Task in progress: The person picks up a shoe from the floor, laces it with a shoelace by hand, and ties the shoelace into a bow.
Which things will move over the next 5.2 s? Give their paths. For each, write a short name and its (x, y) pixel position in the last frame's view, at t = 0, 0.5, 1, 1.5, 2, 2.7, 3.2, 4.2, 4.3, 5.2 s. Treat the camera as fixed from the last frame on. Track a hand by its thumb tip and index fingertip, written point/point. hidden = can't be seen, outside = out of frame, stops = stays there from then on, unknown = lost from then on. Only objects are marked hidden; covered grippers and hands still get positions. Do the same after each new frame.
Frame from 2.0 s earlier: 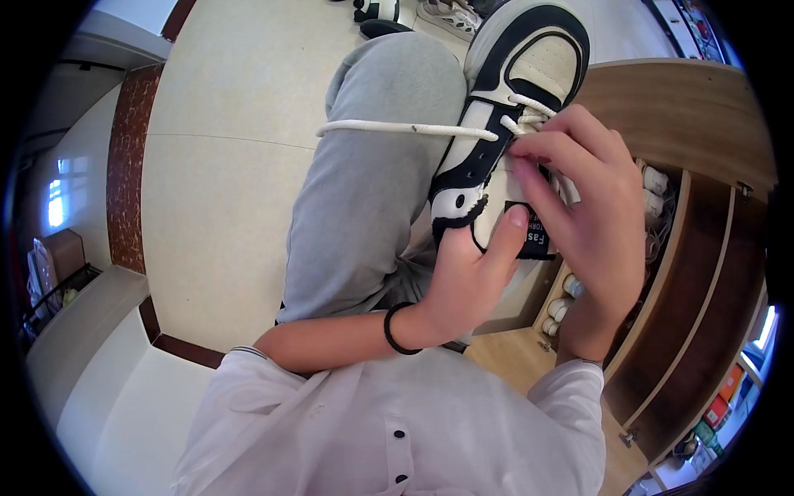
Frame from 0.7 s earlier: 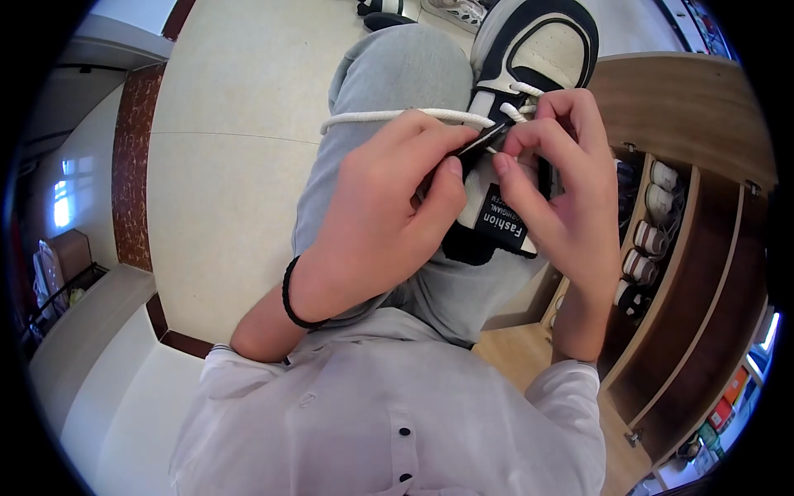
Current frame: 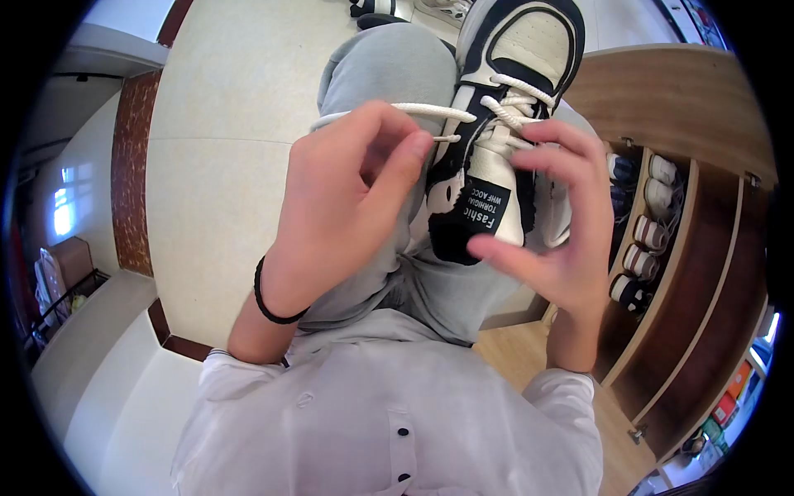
black and white sneaker: (506, 122) (512, 127) (507, 134) (509, 137) (511, 131) (513, 127) (514, 127) (527, 128) (533, 130) (539, 131)
white shoelace: (496, 115) (506, 124) (485, 126) (482, 128) (484, 124) (515, 128) (450, 113) (520, 133) (532, 138) (545, 135)
left hand: (426, 141)/(419, 147) (428, 136)/(412, 152) (282, 132)/(276, 178) (238, 133)/(241, 164) (276, 147)/(275, 144) (354, 145)/(365, 129) (120, 136)/(130, 123) (402, 134)/(413, 105) (471, 163)/(482, 140) (506, 169)/(527, 159)
right hand: (477, 235)/(520, 162) (502, 209)/(498, 194) (465, 233)/(490, 200) (489, 225)/(489, 214) (489, 225)/(490, 211) (495, 233)/(507, 195) (489, 232)/(508, 193) (516, 243)/(533, 201) (523, 250)/(540, 211) (520, 244)/(533, 217)

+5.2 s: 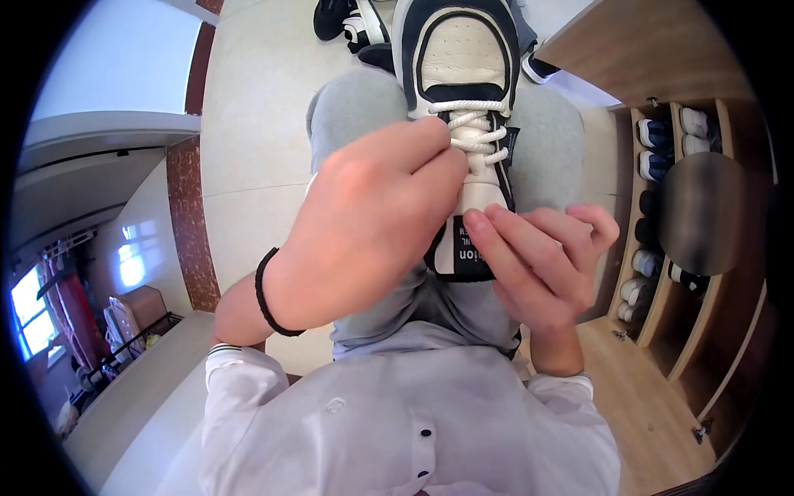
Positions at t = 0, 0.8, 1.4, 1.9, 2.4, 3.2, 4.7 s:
black and white sneaker: (466, 131) (467, 128) (468, 123) (469, 95) (468, 83) (473, 75) (462, 111)
white shoelace: (469, 134) (472, 134) (478, 127) (490, 129) (488, 103) (488, 89) (472, 119)
left hand: (441, 180)/(452, 166) (437, 191)/(458, 166) (453, 171)/(485, 149) (465, 175)/(471, 168) (451, 191)/(462, 185) (478, 166)/(476, 157) (463, 193)/(502, 161)
right hand: (481, 248)/(476, 220) (483, 240)/(480, 214) (479, 237)/(477, 214) (476, 242)/(473, 215) (465, 242)/(479, 228) (490, 250)/(484, 214) (492, 190)/(498, 162)

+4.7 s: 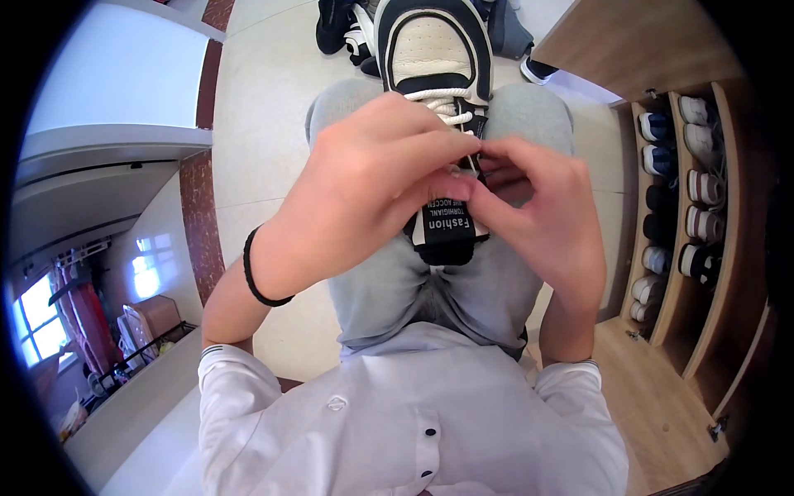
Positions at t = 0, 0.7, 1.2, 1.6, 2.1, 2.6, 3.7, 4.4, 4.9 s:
black and white sneaker: (442, 107) (453, 112) (451, 90) (447, 102) (445, 127) (445, 127) (445, 127) (437, 131) (433, 127)
white shoelace: (444, 109) (464, 120) (464, 94) (467, 118) (443, 143) (455, 142) (479, 126) (469, 129) (446, 130)
left hand: (443, 180)/(474, 145) (444, 174)/(452, 165) (463, 168)/(459, 163) (453, 177)/(469, 150) (313, 180)/(317, 168) (327, 214)/(309, 205) (346, 207)/(329, 182) (426, 246)/(454, 217) (416, 214)/(392, 177)
right hand: (473, 177)/(480, 152) (493, 163)/(482, 147) (490, 170)/(483, 147) (489, 152)/(486, 154) (571, 133)/(552, 130) (630, 126)/(612, 117) (639, 187)/(632, 182) (634, 167)/(633, 141) (434, 196)/(431, 179)

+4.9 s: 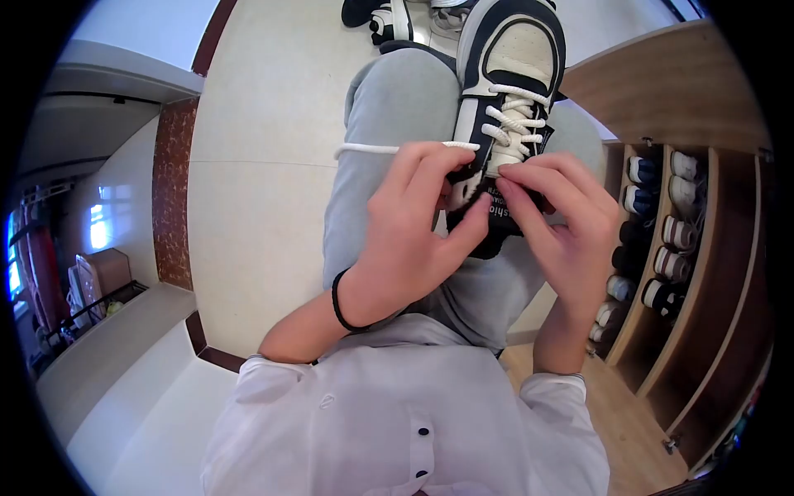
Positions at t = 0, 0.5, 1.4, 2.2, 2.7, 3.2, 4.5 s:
white shoelace: (511, 130) (508, 124) (501, 146) (499, 135) (499, 135) (474, 133) (506, 126)
left hand: (476, 201)/(467, 158) (447, 182)/(453, 155) (250, 156)/(256, 159) (298, 147)/(300, 130) (425, 155)/(456, 112) (152, 163)/(177, 126) (518, 210)/(537, 193)
right hand: (505, 187)/(512, 172) (481, 177)/(488, 164) (571, 193)/(575, 159) (507, 185)/(536, 121) (510, 195)/(568, 125) (516, 204)/(548, 156) (548, 195)/(546, 177)

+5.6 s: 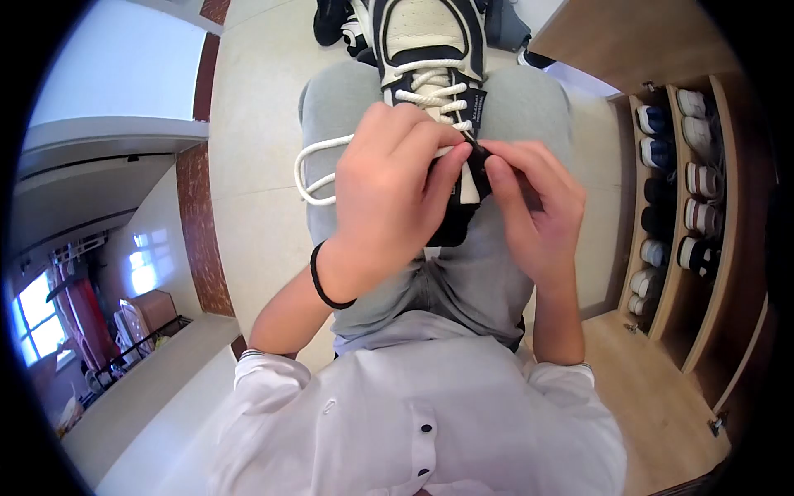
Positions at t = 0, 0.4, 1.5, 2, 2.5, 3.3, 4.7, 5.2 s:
black and white sneaker: (434, 99) (435, 100) (433, 106) (432, 113) (432, 113) (417, 116) stops
white shoelace: (429, 102) (433, 103) (438, 107) (451, 122) (468, 121) (447, 117) (430, 119) (425, 124)
left hand: (452, 150)/(451, 140) (439, 165)/(459, 145) (454, 165)/(454, 156) (414, 171)/(420, 152) (383, 170)/(374, 154) (410, 200)/(392, 170) (396, 191)/(390, 175) (358, 191)/(356, 187)
right hand: (489, 161)/(487, 146) (482, 154)/(478, 139) (486, 148)/(479, 137) (640, 144)/(622, 134) (599, 163)/(594, 164) (573, 174)/(581, 127) (422, 190)/(420, 177) (459, 206)/(462, 170)

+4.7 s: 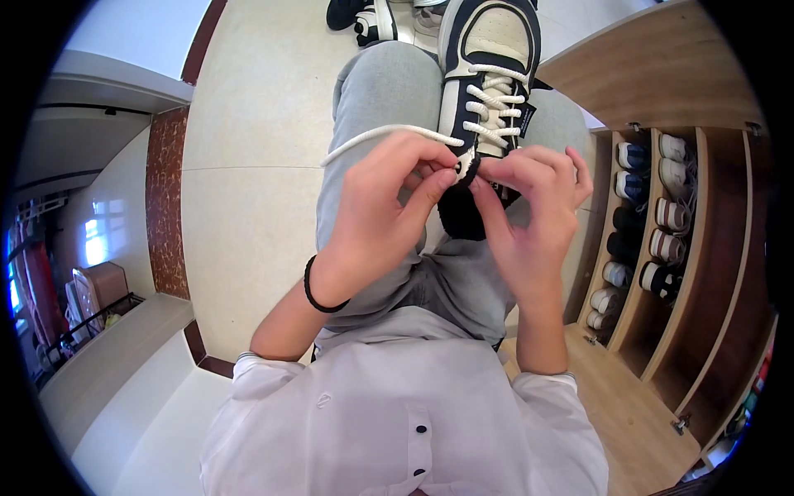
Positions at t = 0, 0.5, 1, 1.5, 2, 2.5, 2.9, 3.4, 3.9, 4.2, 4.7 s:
white shoelace: (491, 119) (485, 123) (492, 132) (482, 132) (474, 123) (491, 124) (474, 129) (503, 130) (500, 121) (499, 121) (501, 113)
left hand: (450, 177)/(450, 160) (407, 171)/(409, 166) (452, 167)/(436, 179) (287, 148)/(295, 176) (291, 169)/(298, 188) (426, 154)/(436, 128) (153, 142)/(172, 118) (447, 152)/(452, 123) (512, 184)/(522, 176) (514, 191)/(525, 184) (520, 178)/(527, 168)
right hand: (477, 181)/(492, 167) (503, 202)/(522, 170) (589, 185)/(586, 188) (533, 158)/(542, 141) (496, 170)/(499, 139) (501, 185)/(524, 134) (504, 192)/(524, 157) (525, 184)/(525, 173) (534, 187)/(532, 172) stops

